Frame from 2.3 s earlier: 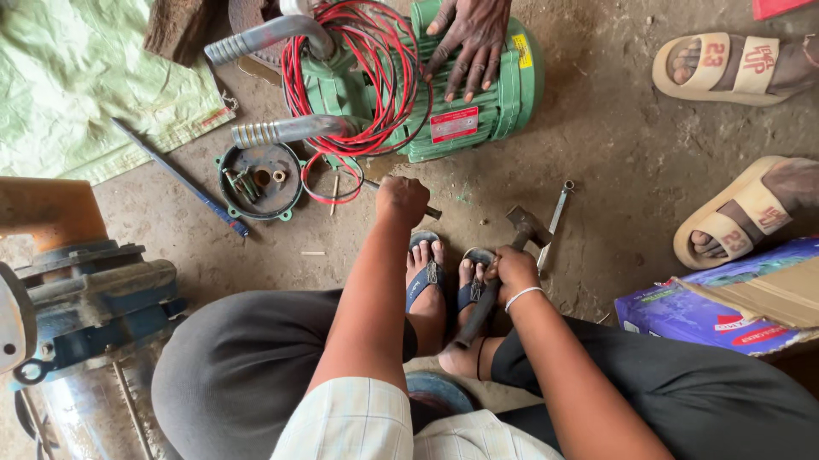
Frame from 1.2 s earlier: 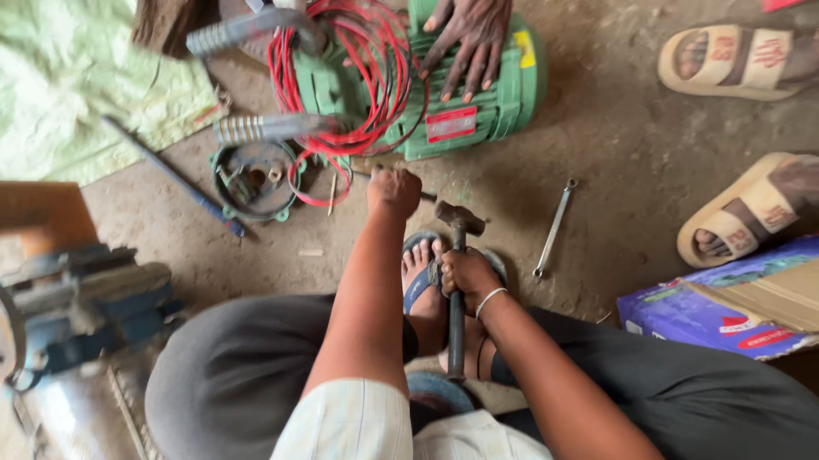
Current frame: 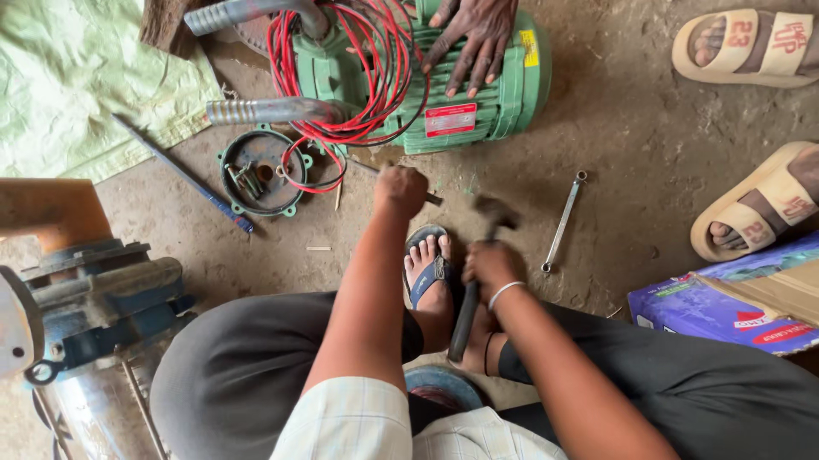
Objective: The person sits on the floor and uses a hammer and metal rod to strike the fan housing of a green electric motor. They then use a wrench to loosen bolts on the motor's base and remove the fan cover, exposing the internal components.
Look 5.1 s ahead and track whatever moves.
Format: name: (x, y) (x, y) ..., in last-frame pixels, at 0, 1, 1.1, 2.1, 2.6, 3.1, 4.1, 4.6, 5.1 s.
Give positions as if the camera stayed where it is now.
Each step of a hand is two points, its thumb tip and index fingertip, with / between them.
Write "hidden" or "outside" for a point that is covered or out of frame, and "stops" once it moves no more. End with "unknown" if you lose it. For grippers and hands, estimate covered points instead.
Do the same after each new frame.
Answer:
hammer with dark metal handle: (480, 262) (461, 266) (476, 259) (503, 229) (504, 233) (505, 246) (492, 269) (554, 253) (498, 263)
metal chisel rod: (397, 181) (384, 184) (384, 184) (212, 160) (435, 247) (407, 201) (403, 201) stops
green electric pump motor with red cable: (417, 74) (417, 74) (417, 74) (399, 97) (406, 97) stops
left hand: (417, 189)/(413, 195) (405, 192)/(400, 198) (406, 195)/(401, 200) (249, 136)/(228, 152) (477, 254)/(466, 236) (431, 208)/(427, 207) (420, 203)/(418, 208) (407, 200)/(406, 205) (413, 206)/(410, 211)
right hand: (469, 242)/(472, 248) (450, 243)/(455, 251) (464, 238)/(471, 245) (503, 208)/(503, 211) (507, 208)/(506, 211) (505, 223)/(505, 227) (482, 248)/(479, 254) (549, 235)/(547, 239) (493, 243)/(492, 249)

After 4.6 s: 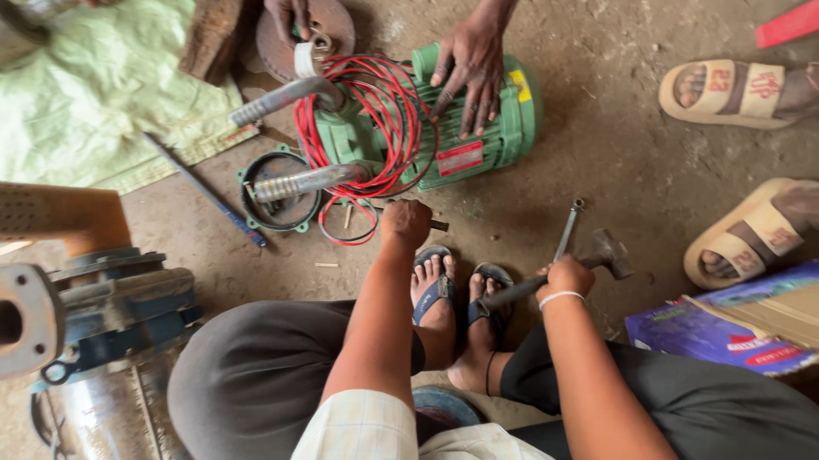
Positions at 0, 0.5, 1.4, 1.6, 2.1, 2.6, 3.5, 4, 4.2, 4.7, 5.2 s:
hammer with dark metal handle: (561, 275) (505, 283) (500, 286) (500, 282) (521, 292) (462, 304) (437, 303) (545, 238) (546, 212) (546, 212) (539, 214)
metal chisel rod: (408, 217) (411, 222) (402, 221) (399, 221) (391, 217) (386, 213) (377, 222) (388, 123) (244, 144) (283, 177) (424, 266)
left hand: (420, 219)/(419, 224) (425, 225)/(422, 230) (426, 234)/(422, 229) (422, 237)/(415, 238) (406, 232)/(402, 229) (403, 229)/(400, 229) (395, 235)/(386, 229) (396, 144)/(403, 108) (288, 107)/(265, 107) (318, 174)/(295, 189) (451, 287)/(443, 250)
right hand: (556, 258)/(554, 262) (501, 264)/(500, 270) (494, 266)/(490, 269) (494, 264)/(493, 268) (519, 266)/(516, 269) (452, 286)/(454, 294) (432, 276)/(426, 287) (545, 219)/(544, 223) (527, 172)/(539, 172) (476, 110)/(529, 102) (530, 195)/(558, 195)

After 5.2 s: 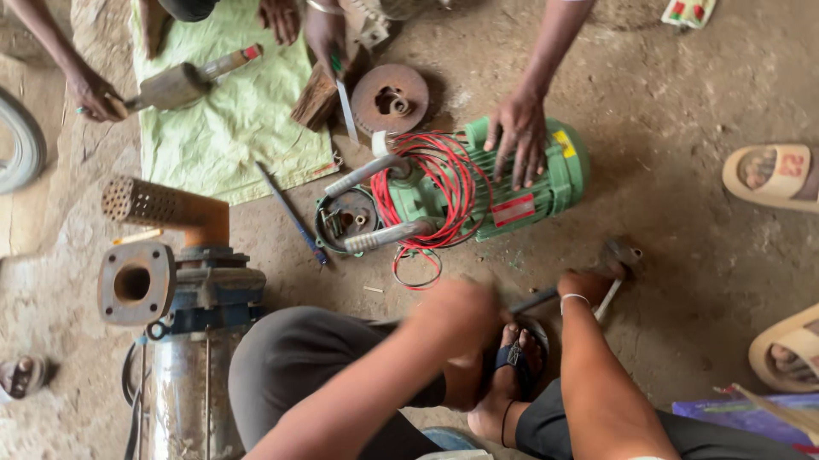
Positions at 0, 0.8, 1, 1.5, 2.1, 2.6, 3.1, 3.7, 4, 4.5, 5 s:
hammer with dark metal handle: (576, 284) (577, 368) (562, 383) (520, 388) (519, 384) (551, 378) (552, 368) (570, 367) (498, 387) (582, 313) (550, 281)
metal chisel rod: (458, 310) (477, 282) (476, 280) (476, 283) (477, 280) (474, 278) (470, 279) (467, 277) (459, 270) (466, 286) (197, 408)
left hand: (479, 334)/(478, 300) (494, 298)/(491, 294) (496, 297)/(487, 289) (485, 288)/(484, 288) (483, 292)/(480, 290) (481, 283)/(480, 287) (476, 284)/(475, 287) (475, 284)/(474, 288) (472, 272)/(470, 275) (488, 296)/(487, 297) (243, 389)/(241, 341)
right hand: (574, 266)/(603, 271) (594, 322)/(597, 328) (577, 327)/(571, 333) (525, 328)/(523, 342) (538, 326)/(531, 337) (565, 329)/(563, 341) (565, 324)/(563, 338) (593, 333)/(589, 343) (494, 342)/(497, 356) (568, 295)/(564, 301) (531, 262)/(538, 258)

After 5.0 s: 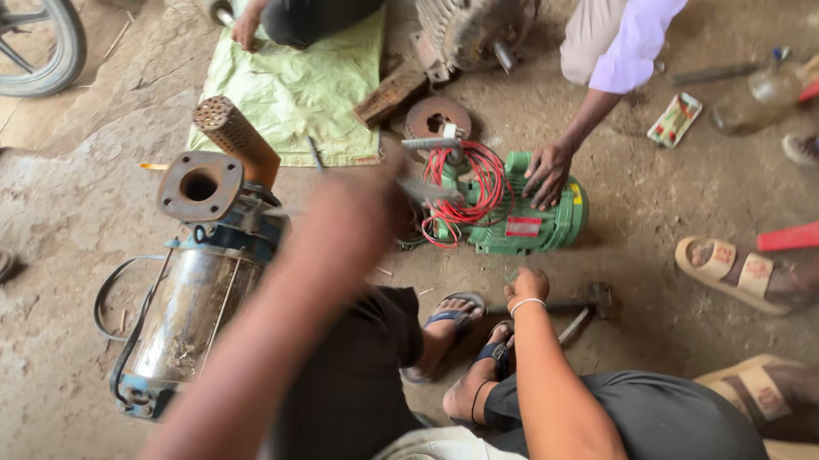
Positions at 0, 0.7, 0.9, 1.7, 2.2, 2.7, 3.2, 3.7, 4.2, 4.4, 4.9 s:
metal chisel rod: (339, 215) (360, 267) hidden hidden hidden hidden hidden hidden hidden hidden hidden
green electric pump motor with red cable: (508, 204) (508, 204) (508, 204) (531, 160) (586, 188) (587, 200) (581, 198) (581, 171) (545, 176) (550, 187) (557, 195)
left hand: (380, 211)/(390, 180) (357, 270)/(358, 268) (380, 232)/(368, 221) (454, 101)/(467, 110) (715, 64)/(716, 74) (710, 51)/(725, 68) (698, 61)/(697, 72) (600, 116)/(587, 143) (507, 144)/(505, 178) (502, 140)/(496, 160) (517, 92)/(507, 109)
right hand: (524, 268)/(529, 267) (629, 190)/(625, 189) (522, 165)/(525, 156) (459, 166)/(464, 162) (658, 150)/(659, 164) (698, 140)/(694, 146) (704, 104)/(703, 104) (545, 104)/(550, 104) (595, 116)/(596, 121) (613, 122)/(606, 129) (650, 160)/(647, 168)

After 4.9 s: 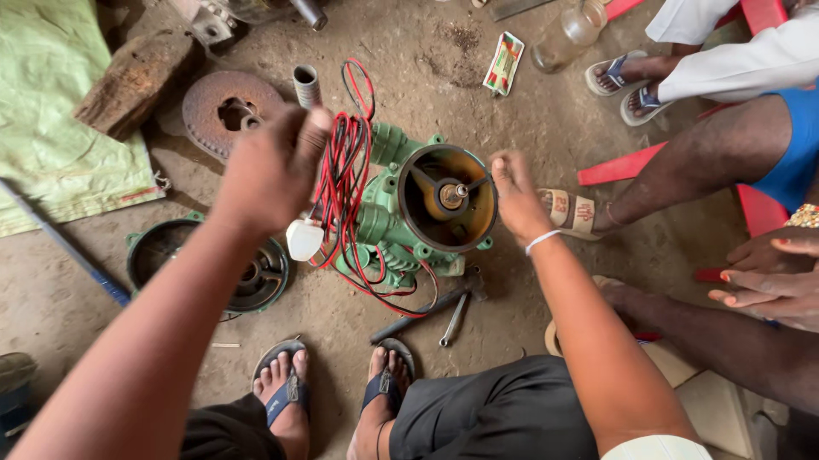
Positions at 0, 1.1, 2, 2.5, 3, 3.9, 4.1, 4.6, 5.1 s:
green electric pump motor with red cable: (409, 211) (432, 189) stops
left hand: (326, 117)/(314, 133) (283, 86)/(270, 72) (263, 91)/(256, 87) (240, 112)/(232, 115) (259, 102)/(255, 100) (285, 108)/(277, 88) (282, 111)/(276, 95) (280, 105)/(274, 87) (252, 112)/(249, 101)
right hand: (503, 154)/(497, 155) (491, 184)/(494, 177) (616, 172)/(617, 156) (712, 164)/(657, 149) (798, 175)/(737, 135) (491, 186)/(495, 180) (499, 179)/(497, 178) (591, 155)/(586, 154) (714, 146)/(711, 137)

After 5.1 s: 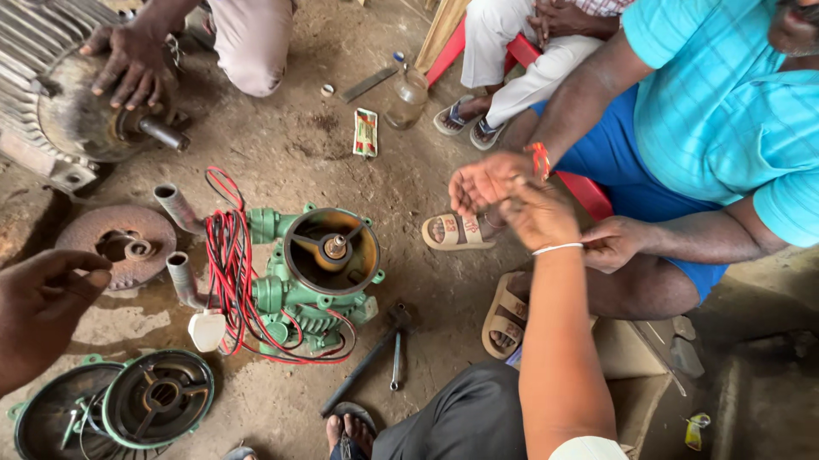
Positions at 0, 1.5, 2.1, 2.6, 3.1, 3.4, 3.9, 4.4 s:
left hand: (103, 275)/(102, 266) (136, 281)/(133, 264) (131, 286)/(130, 274) (127, 292)/(121, 277) (134, 292)/(135, 277) (139, 292)/(138, 276) (104, 297)/(104, 275) (32, 434)/(40, 419)
right hand: (512, 186)/(508, 181) (396, 278)/(379, 264) (424, 257)/(414, 228) (396, 269)/(386, 238) (384, 285)/(365, 270) (379, 302)/(370, 288) (380, 299)/(361, 250) (476, 301)/(465, 284)

